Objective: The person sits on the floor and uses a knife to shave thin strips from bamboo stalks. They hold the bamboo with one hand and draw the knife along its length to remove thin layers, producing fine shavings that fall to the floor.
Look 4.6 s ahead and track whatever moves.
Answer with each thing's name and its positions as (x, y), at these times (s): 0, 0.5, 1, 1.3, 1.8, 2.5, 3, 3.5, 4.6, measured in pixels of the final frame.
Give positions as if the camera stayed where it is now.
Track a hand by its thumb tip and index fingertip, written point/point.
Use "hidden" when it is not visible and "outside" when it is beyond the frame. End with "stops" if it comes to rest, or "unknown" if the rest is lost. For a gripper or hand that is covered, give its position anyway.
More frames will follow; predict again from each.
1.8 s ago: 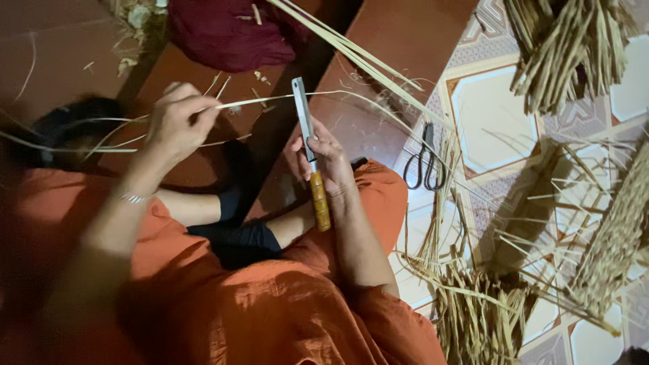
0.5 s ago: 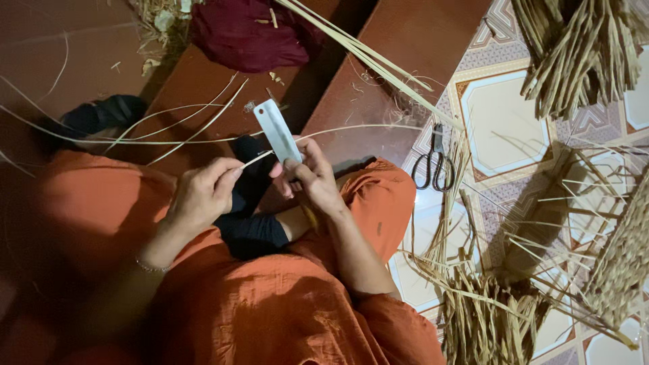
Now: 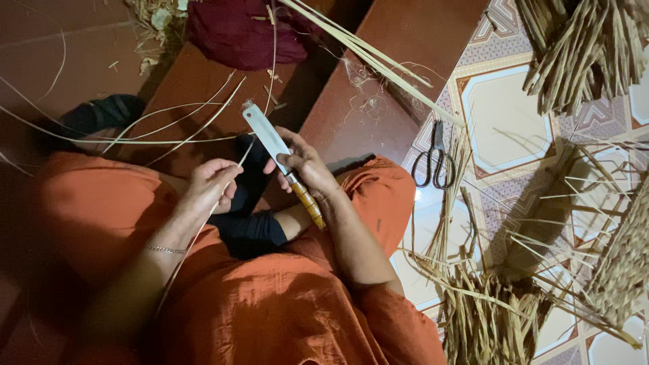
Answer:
knife with wooden handle: (285, 166) (264, 172) (266, 175) (270, 176) (264, 181) (251, 181) (275, 166) (287, 155) (254, 176)
long thin bamboo strip: (244, 157) (255, 133) (265, 136) (266, 141) (255, 145) (249, 154) (242, 163) (213, 178) (226, 169)
left hand: (241, 165)/(242, 170) (233, 159)/(233, 157) (225, 165)/(225, 164) (233, 170)/(231, 164) (231, 171)/(236, 169) (217, 186)/(219, 183) (188, 204)/(194, 200) (151, 221)/(154, 219) (219, 181)/(220, 173)
right hand: (280, 156)/(274, 127) (258, 163)/(248, 139) (258, 164)/(254, 149) (263, 165)/(259, 152) (256, 172)/(251, 154) (249, 174)/(243, 160) (272, 156)/(270, 144) (285, 146)/(286, 133) (250, 170)/(252, 157)

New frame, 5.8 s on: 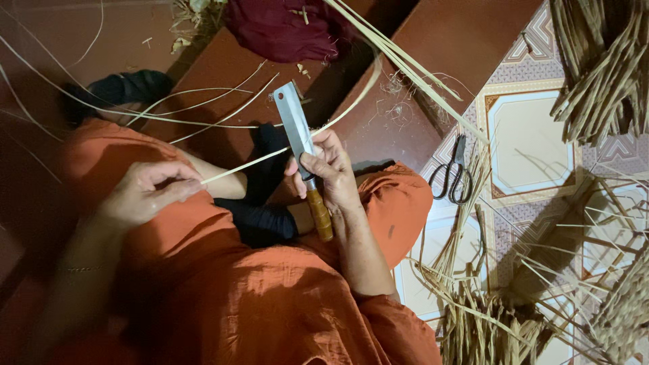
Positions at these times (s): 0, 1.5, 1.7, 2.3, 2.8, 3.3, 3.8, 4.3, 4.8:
knife with wooden handle: (306, 162) (302, 167) (300, 170) (335, 157) (339, 158) (320, 169) (336, 164) (391, 151) (315, 172)
long thin bamboo strip: (223, 175) (263, 166) (263, 162) (227, 168) (230, 170) (220, 178) (213, 178) (188, 168) (223, 176)
left hand: (192, 188)/(199, 187) (259, 167)/(262, 164) (256, 166)/(259, 163) (204, 175)/(211, 172) (226, 174)/(236, 163) (262, 172)/(266, 166) (245, 174)/(249, 171) (217, 159)/(220, 158) (271, 161)/(274, 156)
right hand: (305, 155)/(308, 142) (302, 157)/(307, 149) (301, 161)/(305, 151) (334, 147)/(340, 138) (339, 147)/(345, 141) (319, 162)/(324, 149) (335, 152)/(339, 141) (401, 130)/(403, 124) (315, 162)/(312, 144)

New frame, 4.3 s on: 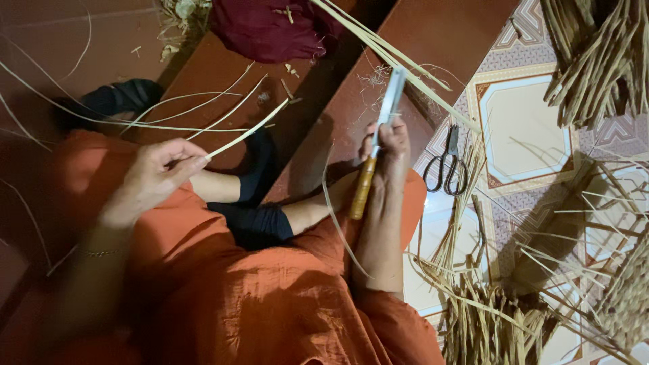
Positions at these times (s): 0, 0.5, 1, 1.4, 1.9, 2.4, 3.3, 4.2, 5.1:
knife with wooden handle: (377, 143) (300, 169) (387, 147) (282, 185) (332, 159) (282, 185) (315, 167) (321, 162) (307, 172)
long thin bamboo strip: (172, 172) (207, 178) (210, 180) (275, 161) (265, 170) (260, 177) (244, 182) (232, 180) (214, 171)
left hand: (201, 162)/(204, 160) (255, 161)/(259, 156) (202, 191)/(214, 184) (258, 174)/(262, 172) (232, 187)/(242, 181) (255, 182)/(263, 179) (216, 200)/(227, 186) (203, 198)/(211, 189) (167, 185)/(183, 175)
right hand: (385, 121)/(387, 115) (299, 159)/(295, 140) (393, 136)/(399, 103) (279, 183)/(272, 157) (329, 150)/(328, 133) (279, 180)/(275, 166) (312, 157)/(315, 148) (320, 153)/(324, 143) (306, 162)/(306, 152)

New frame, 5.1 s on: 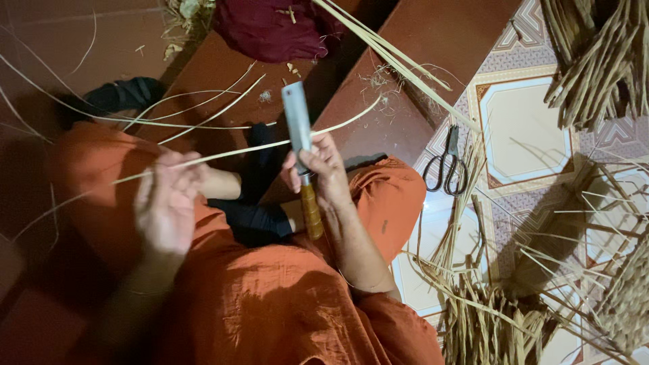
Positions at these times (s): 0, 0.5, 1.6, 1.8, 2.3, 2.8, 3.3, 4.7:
knife with wooden handle: (303, 161) (320, 172) (331, 97) (318, 44) (362, 40) (353, 61) (374, 58) (363, 53)
long thin bamboo strip: (208, 158) (129, 119) (388, 53) (384, 3) (385, 4) (369, 28) (351, 27) (337, 32)
left hand: (159, 172)/(176, 163) (46, 45)/(75, 71) (281, 33)/(292, 22) outside (318, 10)/(324, 20) (330, 28)/(336, 31) (306, 28)/(312, 34) (317, 36)/(317, 46)
right hand: (303, 151)/(303, 141) (318, 161)/(312, 148) (334, 84)/(326, 51) (318, 26)/(316, 10) (365, 22)/(365, 13) (355, 44)/(354, 32) (379, 38)/(381, 33) (364, 40)/(364, 29)

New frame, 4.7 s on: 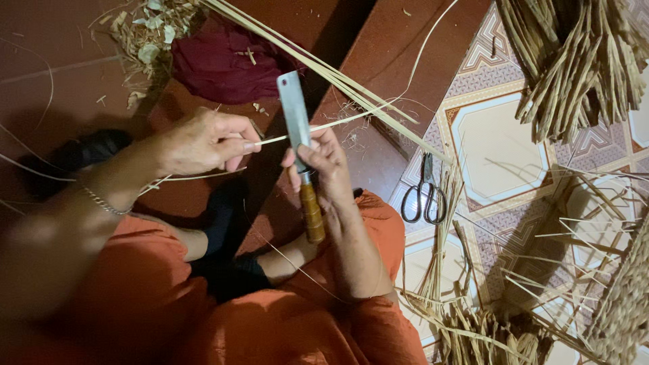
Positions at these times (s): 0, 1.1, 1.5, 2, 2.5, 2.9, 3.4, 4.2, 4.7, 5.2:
knife with wooden handle: (302, 157) (343, 147) (345, 147) (291, 164) (313, 156) (332, 152) (288, 164) (325, 154) (349, 147) (366, 145)
long thin bamboo strip: (274, 140) (262, 131) (264, 135) (266, 143) (256, 141) (258, 138) (263, 150) (245, 146) (235, 136) (238, 126)
left hand: (254, 147)/(256, 151) (204, 144)/(198, 152) (218, 147)/(227, 148) (261, 148)/(262, 153) (233, 149)/(229, 156) (211, 148)/(207, 154) (249, 156)/(253, 158) (222, 158)/(214, 165) (183, 148)/(176, 156) (181, 135)/(182, 134)
right hand: (301, 147)/(301, 133) (350, 130)/(352, 125) (349, 130)/(354, 127) (289, 152)/(288, 137) (313, 142)/(315, 134) (334, 137)/(336, 132) (287, 153)/(290, 144) (324, 142)/(328, 135) (355, 134)/(358, 131) (374, 131)/(374, 118)

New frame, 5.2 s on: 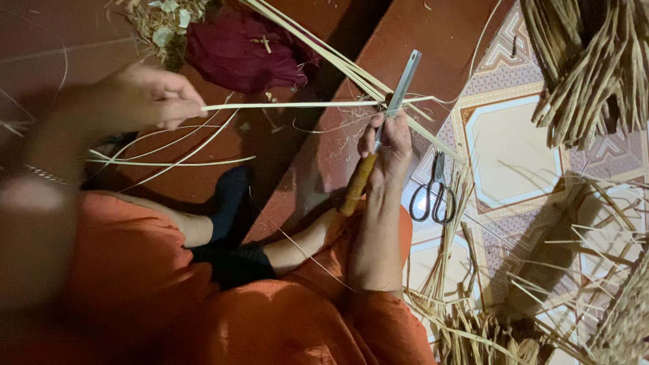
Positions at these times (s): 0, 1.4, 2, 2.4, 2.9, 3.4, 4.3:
knife with wooden handle: (380, 133) (296, 148) (335, 137) (325, 141) (309, 145) (337, 138) (333, 140)
long thin bamboo strip: (253, 105) (276, 122) (266, 111) (264, 121) (265, 128) (260, 121) (260, 118)
left hand: (197, 111)/(198, 111) (256, 128)/(261, 133) (203, 114)/(207, 117) (219, 135)/(225, 120) (238, 135)/(242, 139) (200, 127)/(201, 130) (201, 125)/(196, 128)
right hand: (389, 118)/(389, 106) (295, 136)/(293, 119) (340, 125)/(342, 115) (325, 127)/(331, 120) (310, 134)/(310, 122) (340, 128)/(345, 119) (336, 126)/(338, 119)

